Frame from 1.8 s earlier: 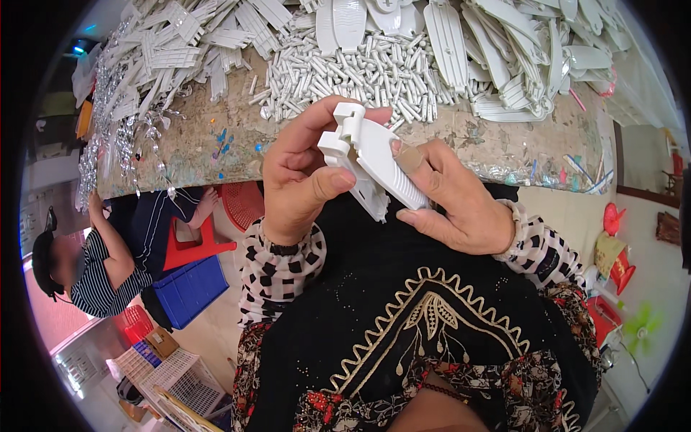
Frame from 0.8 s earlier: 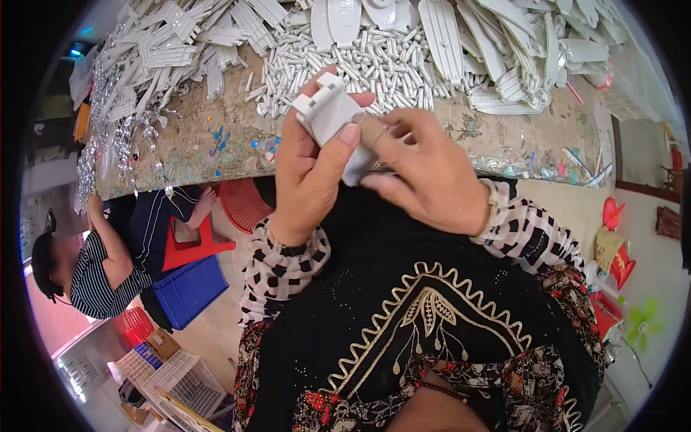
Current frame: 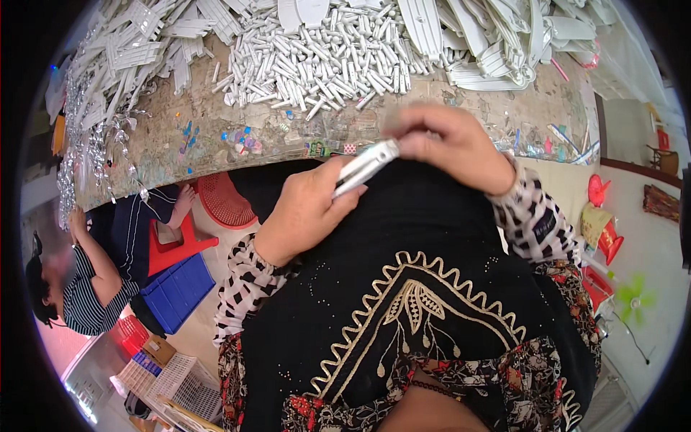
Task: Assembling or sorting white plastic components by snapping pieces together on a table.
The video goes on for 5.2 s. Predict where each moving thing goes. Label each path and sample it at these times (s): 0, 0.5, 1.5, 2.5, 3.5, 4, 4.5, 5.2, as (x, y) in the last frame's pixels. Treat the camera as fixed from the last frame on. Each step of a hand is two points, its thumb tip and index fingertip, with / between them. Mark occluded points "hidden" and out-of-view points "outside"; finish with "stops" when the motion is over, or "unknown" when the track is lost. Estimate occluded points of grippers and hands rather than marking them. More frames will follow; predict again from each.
white oval plastic cover with wavy ridges: (362, 164) (341, 131) (348, 126) (344, 127) (342, 142) (321, 121) (474, 105) (578, 125)
white pronged plastic strip: (367, 174) (346, 140) (348, 138) (345, 140) (346, 149) hidden hidden hidden
left hand: (361, 195)/(358, 165) (333, 164)/(323, 145) (331, 161)/(323, 144) (331, 158)/(322, 143) (330, 161)/(327, 144) (334, 116)/(325, 90) (488, 89)/(479, 66) (455, 130)/(459, 130)
right hand: (401, 146)/(394, 124) (384, 89)/(389, 81) (370, 105)/(361, 89) (363, 114)/(356, 100) (313, 106)/(325, 103) (406, 73)/(393, 66) (481, 171)/(468, 143) (581, 155)/(584, 156)

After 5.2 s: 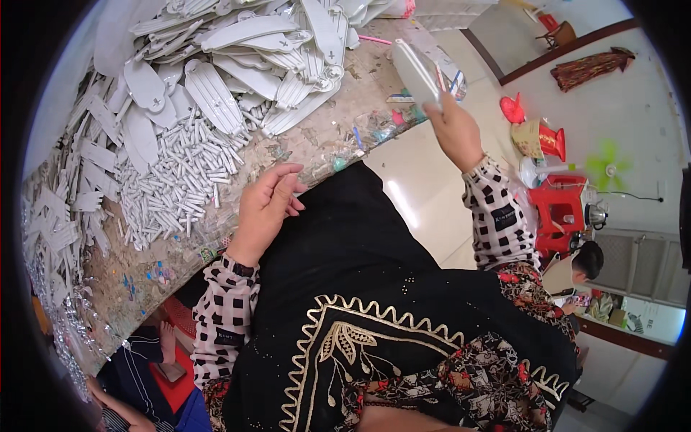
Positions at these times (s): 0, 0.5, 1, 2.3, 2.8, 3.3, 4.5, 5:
white oval plastic cover with wavy ridges: (417, 76) (418, 68) (428, 51) (348, 124) hidden hidden hidden hidden
white oval plastic cover with wavy ridges: hidden hidden hidden hidden hidden hidden (250, 71) (217, 224)
left hand: (290, 175)/(300, 169) (292, 181)/(300, 172) (293, 177)/(301, 170) (297, 190)/(304, 182) (295, 186)/(301, 177) (301, 192)/(305, 181) (282, 191)/(284, 171) (182, 228)/(183, 204)
right hand: (436, 100)/(444, 98) (432, 96)/(443, 99) (448, 86)/(456, 83) (414, 139)/(381, 143) outside outside (308, 66)/(303, 53) (250, 223)/(239, 212)

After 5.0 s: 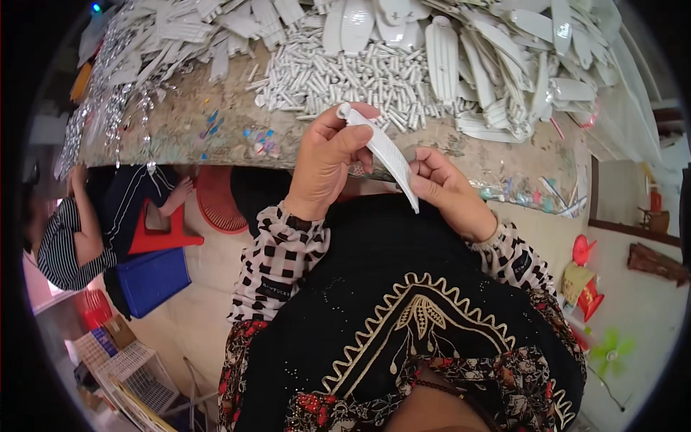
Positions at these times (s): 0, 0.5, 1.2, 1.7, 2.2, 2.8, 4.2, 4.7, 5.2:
white oval plastic cover with wavy ridges: (387, 153) (397, 165) (391, 160) (413, 129) (426, 86) (399, 163) (394, 153) (390, 157) (372, 139)
white pronged plastic strip: hidden hidden (266, 17) (287, 79) (366, 165) (345, 162) (356, 162) (353, 127) (351, 140)
left hand: (365, 128)/(372, 111) (372, 132)/(382, 120) (251, 32)/(256, 37) (294, 129)/(304, 123) (335, 172)/(352, 160) (317, 103)/(380, 106) (327, 123)/(368, 92) (357, 133)/(375, 122) (384, 142)/(380, 121)
right hand: (413, 178)/(402, 161) (407, 187)/(391, 158) (399, 173)/(395, 161) (420, 148)/(401, 128) (420, 112)/(404, 84) (419, 180)/(402, 140) (397, 212)/(404, 136) (399, 211)/(397, 150) (375, 200)/(379, 148)

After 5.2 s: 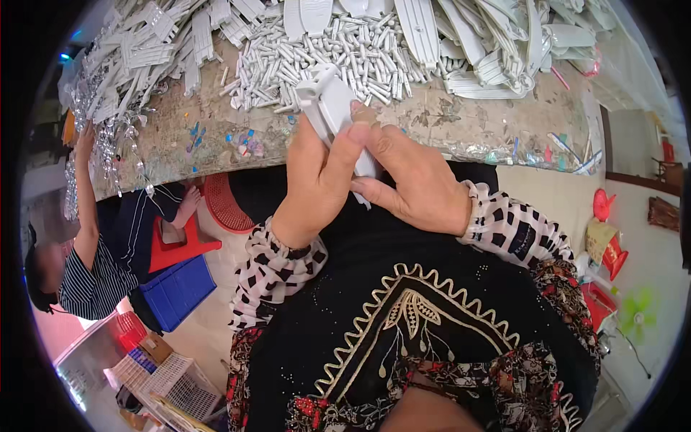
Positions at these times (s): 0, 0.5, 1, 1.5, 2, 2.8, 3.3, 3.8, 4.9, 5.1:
white oval plastic cover with wavy ridges: (345, 121) (379, 176) (334, 149) (345, 135) (345, 135) (344, 144) (338, 147) (316, 101) hidden (684, 218)
white pronged plastic strip: (322, 127) (376, 193) (340, 158) (348, 146) (347, 148) (346, 152) (341, 154) hidden hidden hidden
left hand: (356, 123)/(351, 100) (387, 201)/(388, 158) (330, 177)/(317, 165) (331, 168)/(317, 158) (331, 167)/(318, 156) (329, 168)/(323, 153) (329, 169)/(320, 154) (332, 107)/(324, 83) (427, 119)/(435, 127) (433, 123)/(440, 131)
right hand: (363, 185)/(357, 129) (411, 178)/(406, 152) (379, 116)/(364, 107) (366, 106)/(359, 94) (371, 113)/(369, 103) (311, 107)/(321, 96) (299, 115)/(317, 111) (360, 163)/(354, 137) (670, 247)/(662, 227) (621, 195)/(618, 189)

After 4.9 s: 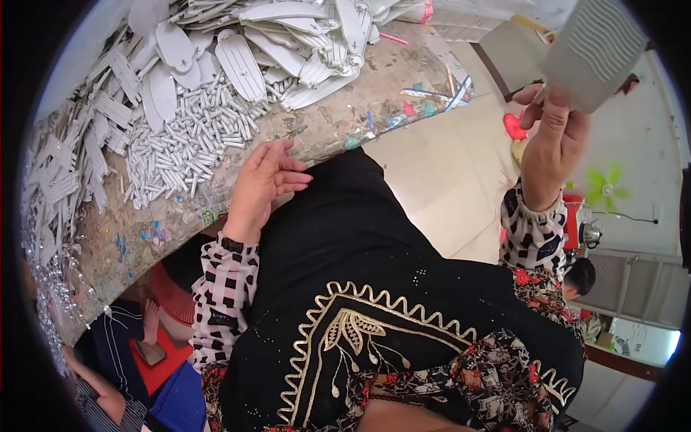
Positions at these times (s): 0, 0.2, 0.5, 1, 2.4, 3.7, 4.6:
white oval plastic cover with wavy ridges: (596, 49) (574, 66) (553, 19) (427, 50) hidden hidden hidden
bunch of white ribbed plastic strips: hidden hidden hidden hidden hidden (52, 171) (61, 161)
left hand: (276, 142)/(292, 145) (282, 143)/(297, 146) (274, 149)/(288, 152) (281, 145)/(293, 149) (291, 165)/(299, 161) (82, 197)/(62, 177) (82, 177)/(79, 142)
right hand: (559, 91)/(540, 83) (492, 95)/(489, 93) (530, 70)/(515, 68) (456, 101)/(440, 99) (270, 148)/(262, 151) (233, 188)/(234, 192) (234, 192)/(231, 193)

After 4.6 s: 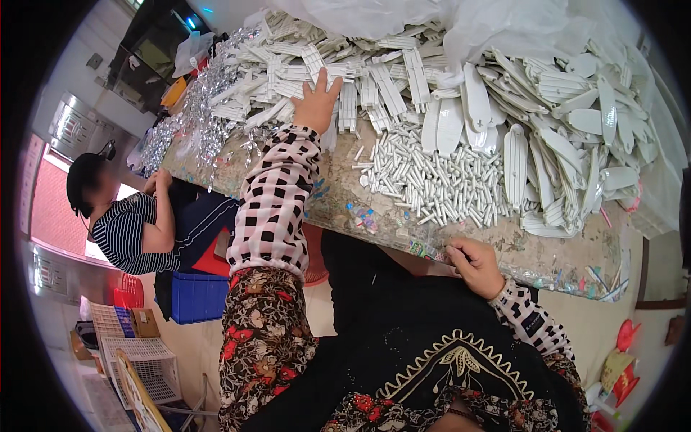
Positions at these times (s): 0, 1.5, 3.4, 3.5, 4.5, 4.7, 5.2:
bunch of white ribbed plastic strips: (313, 76) (324, 104) (361, 123) stops
white pronged plastic strip: hidden hidden (437, 238) (434, 243) (419, 225) (435, 233) (443, 226)
white oval plastic cover with ribbed underside: (515, 166) (515, 166) (515, 166) (515, 166) (472, 216) (485, 208) (494, 198)
left hand: (321, 105)/(338, 80) (329, 153)/(344, 137) (426, 235)/(426, 205) (428, 227)/(426, 198) (438, 197)/(427, 175) (450, 204)/(442, 183) (422, 180)/(459, 180)
right hand: (453, 250)/(448, 248) (455, 246)/(452, 246) (452, 249)/(438, 227) (442, 255)/(432, 231) (525, 248)/(520, 232) (481, 247)/(516, 192) (495, 246)/(512, 192)

